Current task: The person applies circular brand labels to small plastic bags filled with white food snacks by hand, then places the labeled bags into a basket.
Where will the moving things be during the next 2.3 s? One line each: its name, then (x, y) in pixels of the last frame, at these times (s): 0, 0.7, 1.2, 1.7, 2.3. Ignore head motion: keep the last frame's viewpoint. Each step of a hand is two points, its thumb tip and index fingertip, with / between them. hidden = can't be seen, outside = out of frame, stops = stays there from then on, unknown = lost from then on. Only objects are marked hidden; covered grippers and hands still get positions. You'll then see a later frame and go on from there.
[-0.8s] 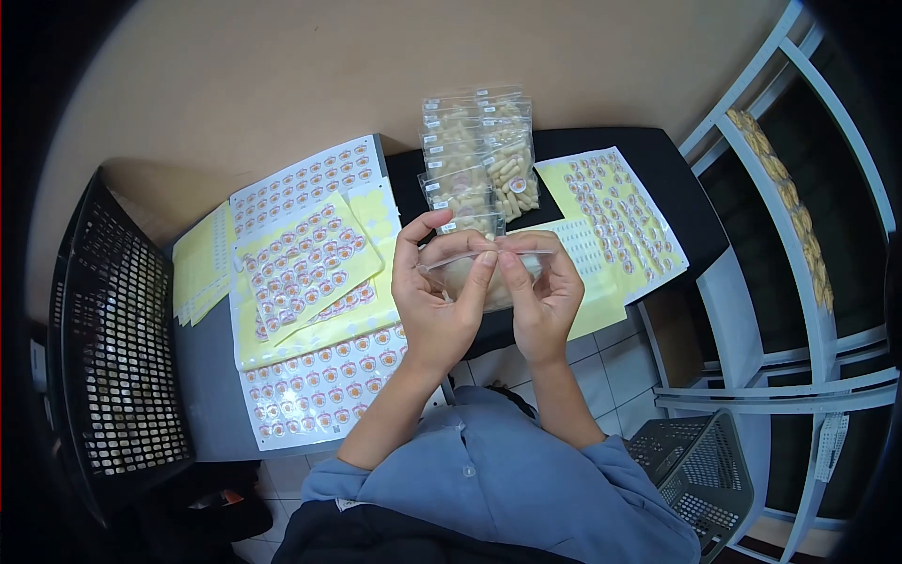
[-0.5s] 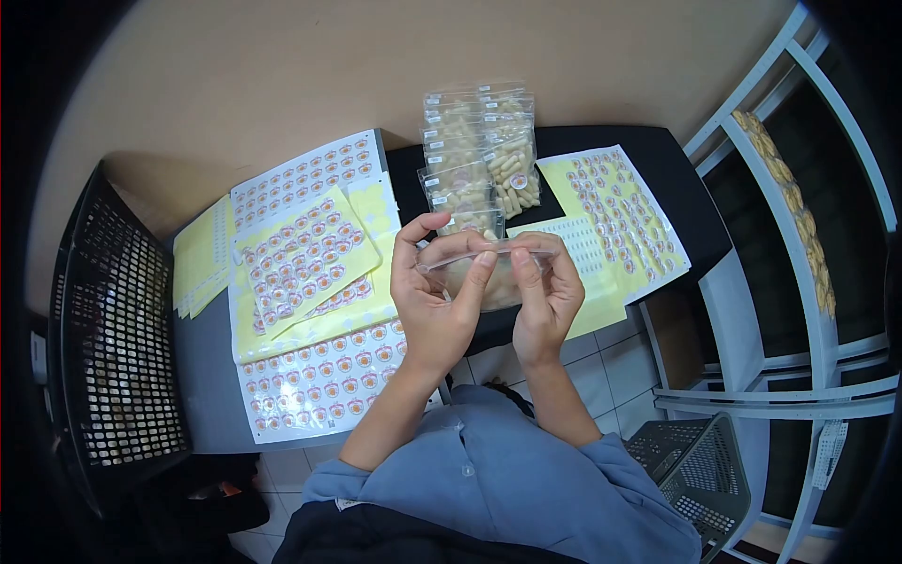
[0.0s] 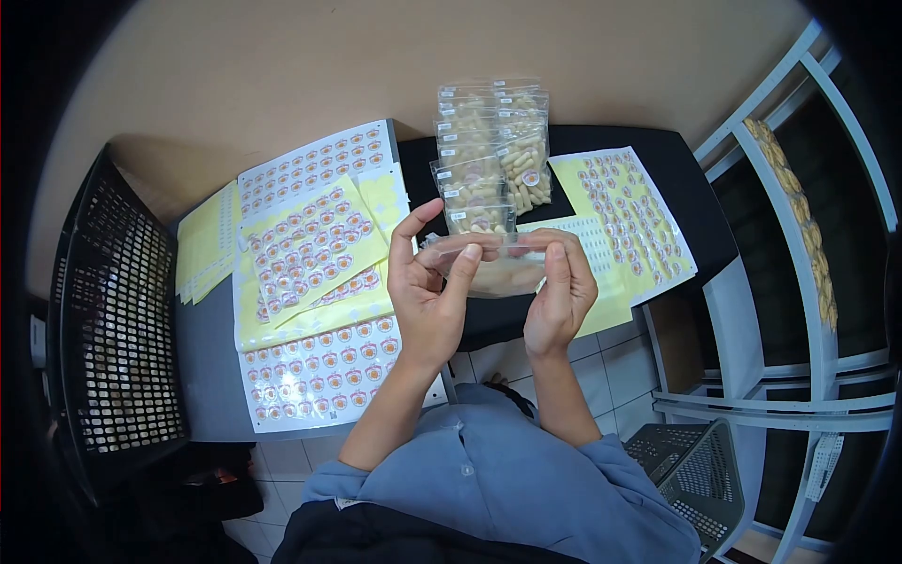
clear plastic bag of white snacks: (493, 266) (463, 288) (459, 309) (503, 315) (490, 295)
left hand: (477, 248)/(437, 201) (433, 268)/(435, 264) (455, 295)/(437, 262) (495, 303)/(483, 263) (464, 312)/(470, 268)
right hand: (558, 245)/(527, 242) (503, 273)/(516, 244) (479, 294)/(484, 292) (517, 300)/(522, 299) (531, 285)/(537, 270)

